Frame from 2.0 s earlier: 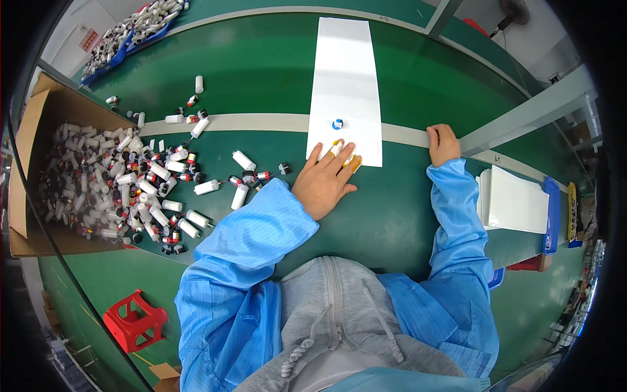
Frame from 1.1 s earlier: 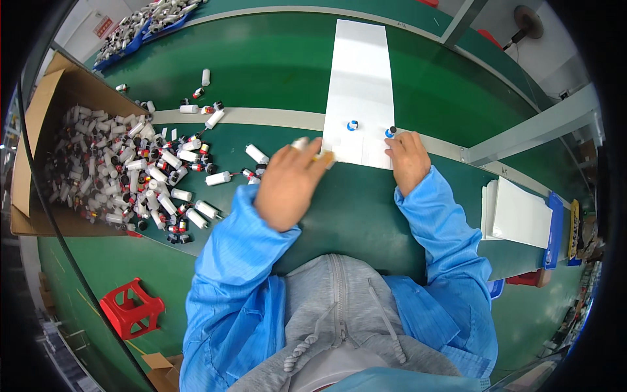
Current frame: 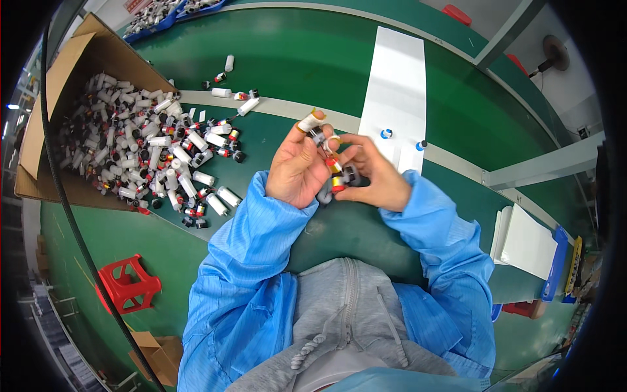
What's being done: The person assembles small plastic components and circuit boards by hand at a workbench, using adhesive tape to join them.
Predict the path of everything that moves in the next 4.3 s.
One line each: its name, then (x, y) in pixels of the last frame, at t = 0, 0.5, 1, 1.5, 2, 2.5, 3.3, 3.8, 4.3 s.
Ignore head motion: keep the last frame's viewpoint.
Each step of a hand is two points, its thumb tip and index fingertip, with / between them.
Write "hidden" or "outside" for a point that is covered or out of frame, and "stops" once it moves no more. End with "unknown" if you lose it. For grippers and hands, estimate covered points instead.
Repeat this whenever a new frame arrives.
wired white cylinder assembly 1: hidden hidden hidden hidden hidden (349, 136) (346, 159) (303, 64) (303, 64)
wired white cylinder assembly 2: hidden hidden hidden hidden hidden hidden hidden (383, 141) (385, 153)
left hand: (312, 141)/(323, 113) (357, 179)/(352, 142) (344, 162)/(345, 144) (348, 163)/(349, 149) (351, 164)/(342, 153) (351, 172)/(365, 159) (352, 173)/(357, 158) (350, 126)/(345, 100) (350, 154)/(347, 137)
right hand: (338, 200)/(338, 139) (377, 144)/(367, 118) (372, 164)/(368, 125) (376, 142)/(365, 131) (375, 144)/(369, 131) (368, 147)/(373, 115) (354, 170)/(353, 167) (384, 122)/(377, 111) (375, 161)/(362, 135)

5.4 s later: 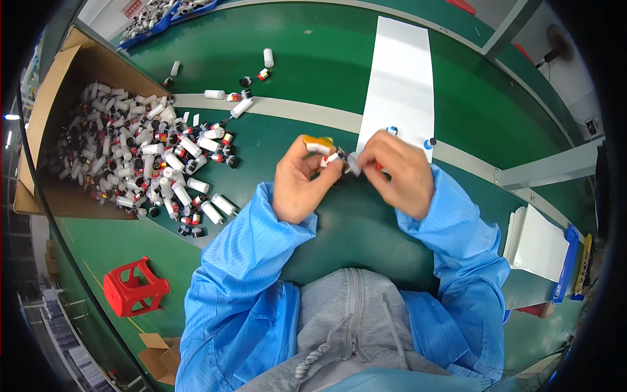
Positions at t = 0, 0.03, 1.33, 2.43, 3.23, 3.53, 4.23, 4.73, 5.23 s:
wired white cylinder assembly 2: (375, 168) (374, 174) (385, 223) stops
wired white cylinder assembly 3: (332, 158) (329, 155) (362, 155) (345, 139) (325, 124) (326, 123) (323, 122) (335, 125) (351, 144)
white adhesive tape strips: hidden hidden hidden hidden (365, 163) (354, 162) (353, 130) (356, 120) (370, 110)
left hand: (337, 164)/(332, 150) (338, 162)/(330, 147) (352, 179)/(367, 169) (343, 167)/(351, 151) (340, 162)/(344, 139) (343, 164)/(346, 139) (342, 163)/(343, 138) (348, 171)/(351, 144) (356, 177)/(368, 162)
right hand: (364, 178)/(366, 167) (364, 184)/(365, 174) (400, 130)/(396, 117) (386, 161)/(384, 143) (363, 148)/(355, 148) (360, 150)/(354, 152) (368, 145)/(360, 125) (356, 160)/(364, 118) (360, 177)/(376, 109)

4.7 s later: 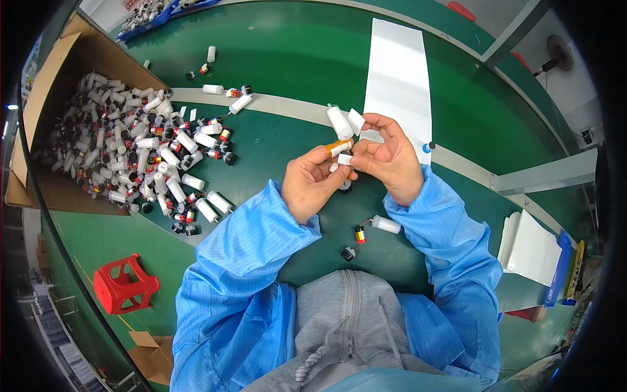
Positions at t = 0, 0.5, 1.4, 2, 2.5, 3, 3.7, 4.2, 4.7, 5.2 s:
wired white cylinder assembly 3: (339, 123) (354, 145) (219, 69) stops
wired white cylinder assembly 4: (240, 103) (240, 103) (240, 103) (240, 103) hidden hidden (363, 172) (378, 143) (377, 161) (335, 131)
white adhesive tape strips: (356, 121) (370, 111) (358, 148) (369, 164) (397, 108) (382, 101) (355, 113) (365, 109) (374, 105) (370, 119)
left hand: (346, 171)/(350, 144) (355, 178)/(367, 163) (350, 152)/(343, 133) (341, 148)/(329, 122) (281, 96)/(267, 75) (264, 78)/(248, 51) (352, 176)/(355, 153) (356, 185)/(368, 172) (345, 169)/(357, 157) (344, 169)/(358, 152)
right hand: (355, 161)/(364, 119) (358, 178)/(376, 110) (366, 153)/(368, 139) (365, 168)/(370, 157) (387, 137)/(402, 110) (378, 135)/(388, 105) (366, 177)/(392, 101) (386, 144)/(407, 91) (386, 158)/(397, 99) (382, 150)/(395, 116)

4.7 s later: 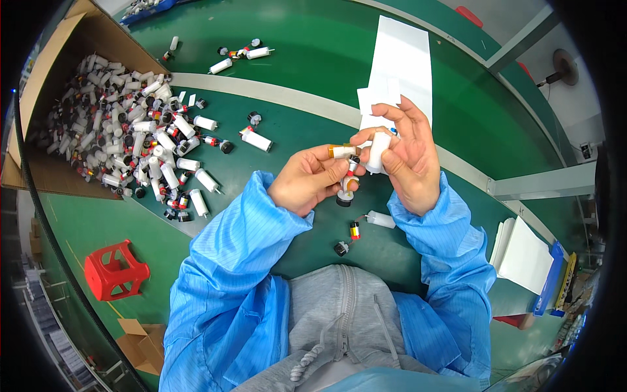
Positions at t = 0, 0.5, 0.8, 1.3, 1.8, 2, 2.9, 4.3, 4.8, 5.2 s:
wired white cylinder assembly 4: (377, 152) (336, 121) (345, 121) (353, 138) (320, 107) (214, 66) stops
wired white cylinder assembly 5: (256, 140) (256, 140) (256, 140) (256, 140) (256, 140) (259, 139) (376, 146) (373, 156) (380, 144) (374, 168)
white adhesive tape strips: (377, 98) (372, 112) (369, 119) (367, 110) (379, 99) hidden hidden (368, 98) (379, 96) (366, 123)
left hand: (343, 160)/(355, 150) (343, 160)/(357, 144) (349, 167)/(356, 143) (352, 170)/(362, 160) (335, 133)/(334, 108) (272, 142)/(260, 115) (356, 185)/(358, 164) (342, 172)/(347, 158) (344, 174)/(334, 156) (344, 166)/(344, 150)
right hand: (386, 151)/(401, 94) (382, 143)/(397, 111) (364, 157)/(375, 121) (360, 162)/(371, 115) (363, 150)/(376, 105) (372, 137)/(383, 106) (383, 146)/(380, 103) (384, 150)/(374, 107) (361, 164)/(383, 103) (360, 165)/(366, 132)

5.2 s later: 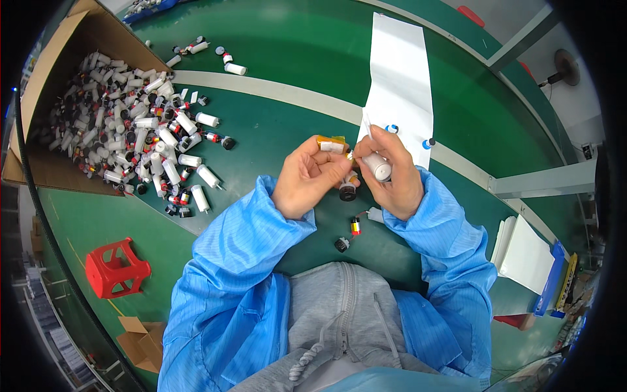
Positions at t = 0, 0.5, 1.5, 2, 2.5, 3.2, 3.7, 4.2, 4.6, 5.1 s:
wired white cylinder assembly 5: (376, 166) (326, 128) (322, 159) (299, 164) (192, 56) stops
wired white cylinder assembly 7: hidden hidden hidden hidden hidden hidden hidden hidden (403, 154) (407, 173)
bunch of white cylinder assemblies: (180, 158) (180, 158) (180, 158) (180, 158) (180, 158) (166, 150) (193, 162) (269, 167) (263, 145) (263, 145)
white adhesive tape strips: (367, 120) (385, 95) hidden hidden hidden hidden hidden hidden hidden hidden
left hand: (346, 162)/(346, 147) (343, 165)/(356, 153) (341, 168)/(345, 154) (346, 161)/(344, 146) (238, 165)/(224, 128) (207, 187)/(150, 167) (230, 188)/(180, 160) (282, 197)/(264, 145) (364, 183)/(364, 154) (357, 167)/(358, 150)
right hand: (362, 162)/(368, 128) (369, 142)/(390, 100) (349, 167)/(352, 165) (358, 163)/(362, 162) (364, 176)/(362, 169) (179, 122)/(177, 92) (175, 139)/(181, 133) (278, 139)/(264, 125) (386, 166)/(369, 138) (382, 181)/(378, 161)

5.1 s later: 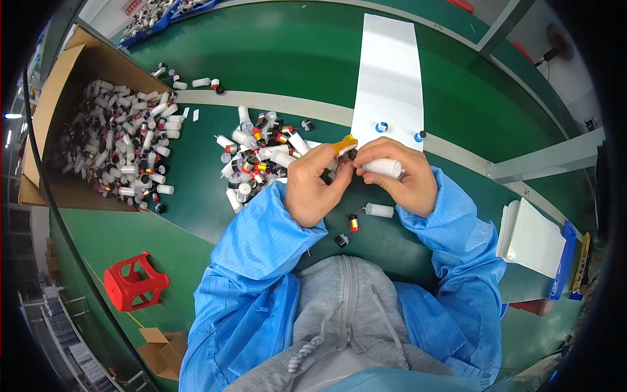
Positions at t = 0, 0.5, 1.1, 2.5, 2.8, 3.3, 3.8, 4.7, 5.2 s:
wired white cylinder assembly 2: (378, 210) (378, 210) (378, 210) (378, 210) (378, 210) (387, 171) (379, 181) (351, 125) (337, 111)
wired white cylinder assembly 7: (383, 169) (394, 174) (358, 131) (344, 168) (336, 151) (283, 50) stops
left hand: (346, 168)/(345, 151) (362, 195)/(375, 188) (359, 176)/(362, 161) (358, 180)/(362, 169) (337, 132)/(330, 116) (369, 180)/(375, 154) (356, 176)/(347, 158) (339, 147)/(355, 138) (342, 152)/(350, 133)
right hand: (369, 178)/(361, 159) (381, 193)/(371, 175) (391, 166)/(390, 153) (367, 176)/(381, 137) (368, 173)/(371, 153) (375, 184)/(373, 169) (373, 186)/(365, 174) (386, 158)/(385, 142) (378, 170)/(378, 159)

